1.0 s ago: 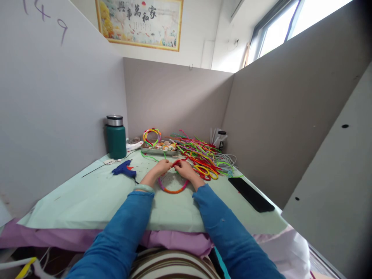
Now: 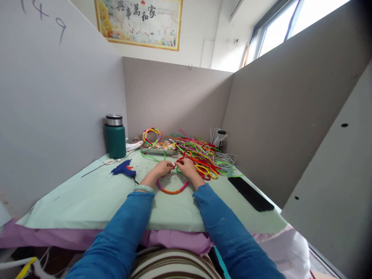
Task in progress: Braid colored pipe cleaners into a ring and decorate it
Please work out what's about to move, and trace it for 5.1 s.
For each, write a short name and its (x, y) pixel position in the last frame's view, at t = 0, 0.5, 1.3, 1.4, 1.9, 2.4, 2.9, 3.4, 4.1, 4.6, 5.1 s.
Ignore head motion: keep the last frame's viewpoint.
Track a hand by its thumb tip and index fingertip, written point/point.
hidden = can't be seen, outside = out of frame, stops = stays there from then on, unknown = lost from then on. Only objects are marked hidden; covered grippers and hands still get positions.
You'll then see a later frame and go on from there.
red pipe cleaner: (178, 161) (178, 162) (173, 170) (173, 171) (174, 170) (175, 168) (176, 167) (177, 161) (180, 159) (179, 158) (177, 162)
left hand: (173, 168)/(174, 170) (171, 166)/(170, 169) (172, 165)/(171, 166) (172, 165)/(170, 166) (174, 164)/(173, 165) (174, 160)/(173, 161) (174, 160)/(173, 161) (175, 160)/(172, 164) (179, 167)/(173, 169) (175, 168)/(171, 169) (173, 165)/(170, 168)
right hand: (176, 163)/(176, 166) (171, 165)/(173, 166) (175, 167)/(174, 167) (175, 167)/(175, 168) (181, 156)/(176, 164) (180, 158)/(176, 162) (175, 166)/(177, 167) (180, 159)/(182, 159) (180, 157)/(179, 159) (177, 158)/(177, 160) (174, 165)/(172, 166)

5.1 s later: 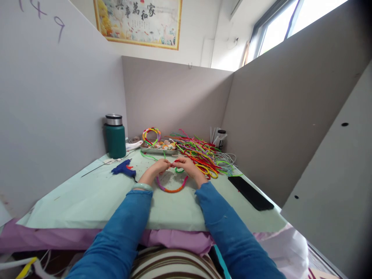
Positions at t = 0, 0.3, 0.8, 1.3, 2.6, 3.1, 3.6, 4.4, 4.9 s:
red pipe cleaner: (177, 161) (173, 165) (173, 172) (173, 172) (176, 168) (178, 165) stops
right hand: (174, 164)/(172, 166) (173, 166)/(171, 167) (182, 151)/(177, 158) (178, 160)/(177, 163) (174, 166)/(175, 167) (176, 164)/(177, 165) (176, 164)/(178, 164) (174, 165)/(175, 166) (174, 164)/(174, 166)

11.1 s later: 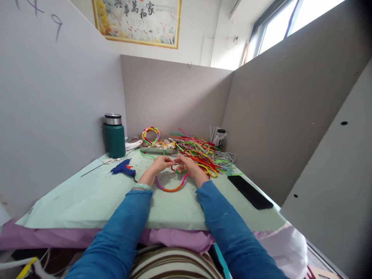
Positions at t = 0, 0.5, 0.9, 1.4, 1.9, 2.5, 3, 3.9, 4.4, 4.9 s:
red pipe cleaner: (172, 168) (173, 169) (174, 168) (176, 167) (176, 167) (178, 163) (177, 163) stops
right hand: (179, 154)/(175, 161) (179, 156)/(175, 164) (180, 156)/(174, 164) (176, 161)/(175, 164) (174, 166)/(176, 166) (176, 162)/(178, 163) stops

